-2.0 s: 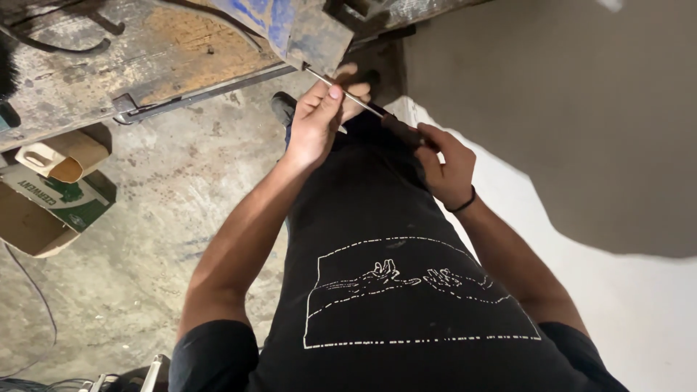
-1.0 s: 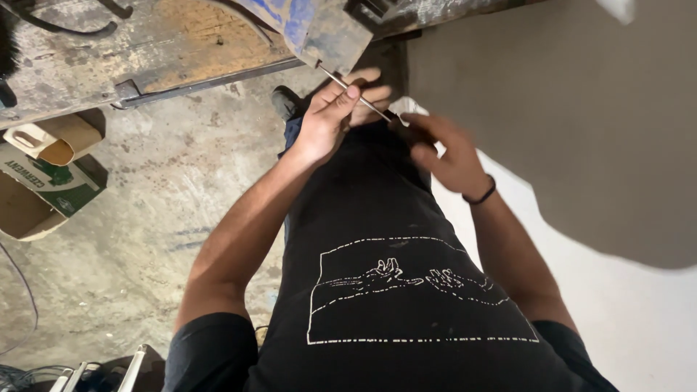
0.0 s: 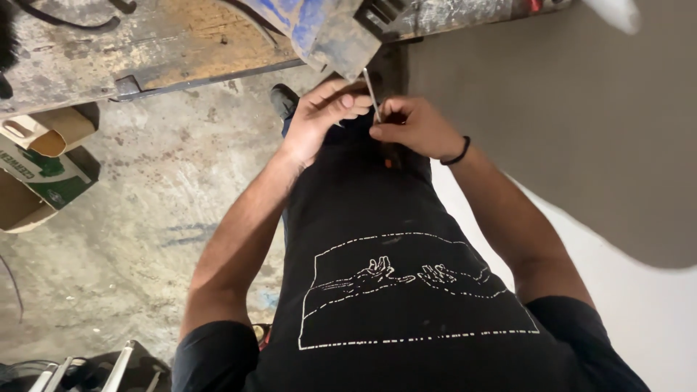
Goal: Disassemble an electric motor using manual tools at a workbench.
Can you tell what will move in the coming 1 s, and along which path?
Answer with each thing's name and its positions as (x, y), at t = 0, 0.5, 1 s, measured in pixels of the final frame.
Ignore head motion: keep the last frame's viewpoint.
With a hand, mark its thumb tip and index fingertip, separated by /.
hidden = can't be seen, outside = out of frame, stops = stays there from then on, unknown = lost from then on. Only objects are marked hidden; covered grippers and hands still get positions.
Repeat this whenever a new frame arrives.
screwdriver with black and orange handle: (378, 118) (407, 129) (434, 64)
left hand: (348, 100)/(358, 85) (402, 92)/(416, 90) (407, 31)/(419, 25)
right hand: (374, 132)/(385, 129) (417, 140)/(406, 147) (457, 91)/(448, 67)

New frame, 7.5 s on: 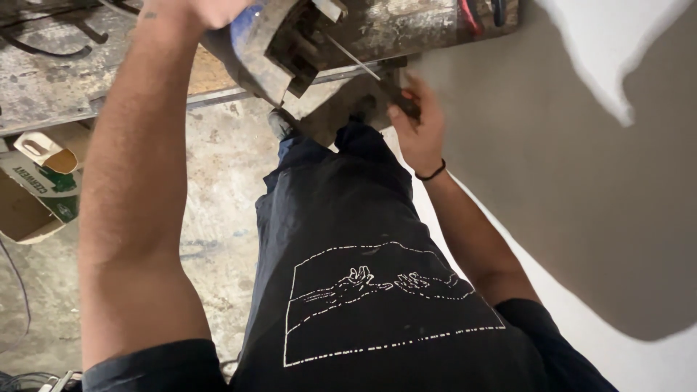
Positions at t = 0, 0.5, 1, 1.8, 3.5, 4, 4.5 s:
screwdriver with black and orange handle: (376, 76) (379, 75) (379, 75) (375, 84) outside stops
round gray motor end cover: (292, 46) (292, 46) (292, 46) (292, 46) (308, 34) (308, 35) (398, 87)
right hand: (395, 107)/(409, 77) (404, 106)/(428, 72) (400, 102)/(398, 90) (423, 108)/(417, 92) (327, 19)/outside (335, 28)/(349, 5) (428, 80)/(444, 64)

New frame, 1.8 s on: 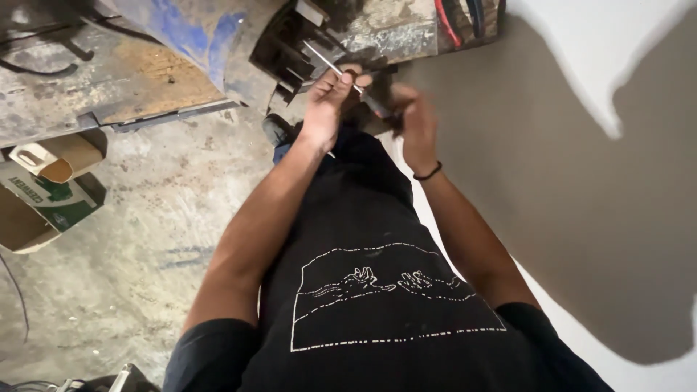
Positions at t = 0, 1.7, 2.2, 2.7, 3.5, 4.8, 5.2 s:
screwdriver with black and orange handle: (354, 87) outside stops
round gray motor end cover: (289, 52) (286, 39) (287, 40) (378, 90) (366, 118) outside outside
dusty blue cylindrical motor housing: (180, 22) hidden hidden hidden outside stops
right hand: (401, 110)/(395, 95) (300, 24)/outside (309, 32)/(322, 10) (403, 83)/(419, 66) (396, 120)/(411, 104) (438, 17)/outside (445, 23)/outside

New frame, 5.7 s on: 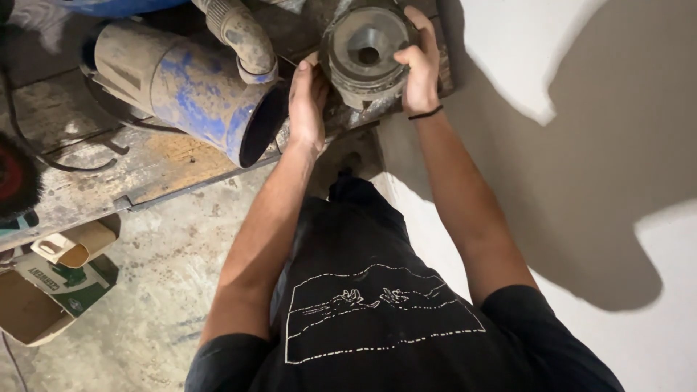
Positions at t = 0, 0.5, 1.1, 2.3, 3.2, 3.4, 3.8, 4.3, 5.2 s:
screwdriver with black and orange handle: (315, 85) (315, 85) (315, 85) (315, 85) (315, 85) (315, 85) (315, 85) (420, 81) (420, 160)
round gray motor end cover: (369, 52) (367, 58) (396, 77) (399, 63) (389, 78) (372, 97) (320, 171) (343, 150) (367, 151)
left hand: (299, 65)/(318, 52) (304, 69)/(319, 55) (348, 106)/(347, 84) (344, 70)/(351, 62) (357, 100)/(335, 81) (359, 121)/(343, 95) (305, 186)/(289, 152) (330, 162)/(319, 133) (357, 161)/(348, 123)
right hand: (405, 55)/(407, 11) (404, 66)/(408, 13) (446, 74)/(431, 22) (442, 78)/(454, 10) (422, 104)/(464, 44) (430, 113)/(441, 66) (354, 113)/(362, 80) (449, 93)/(460, 72) (444, 193)/(461, 169)

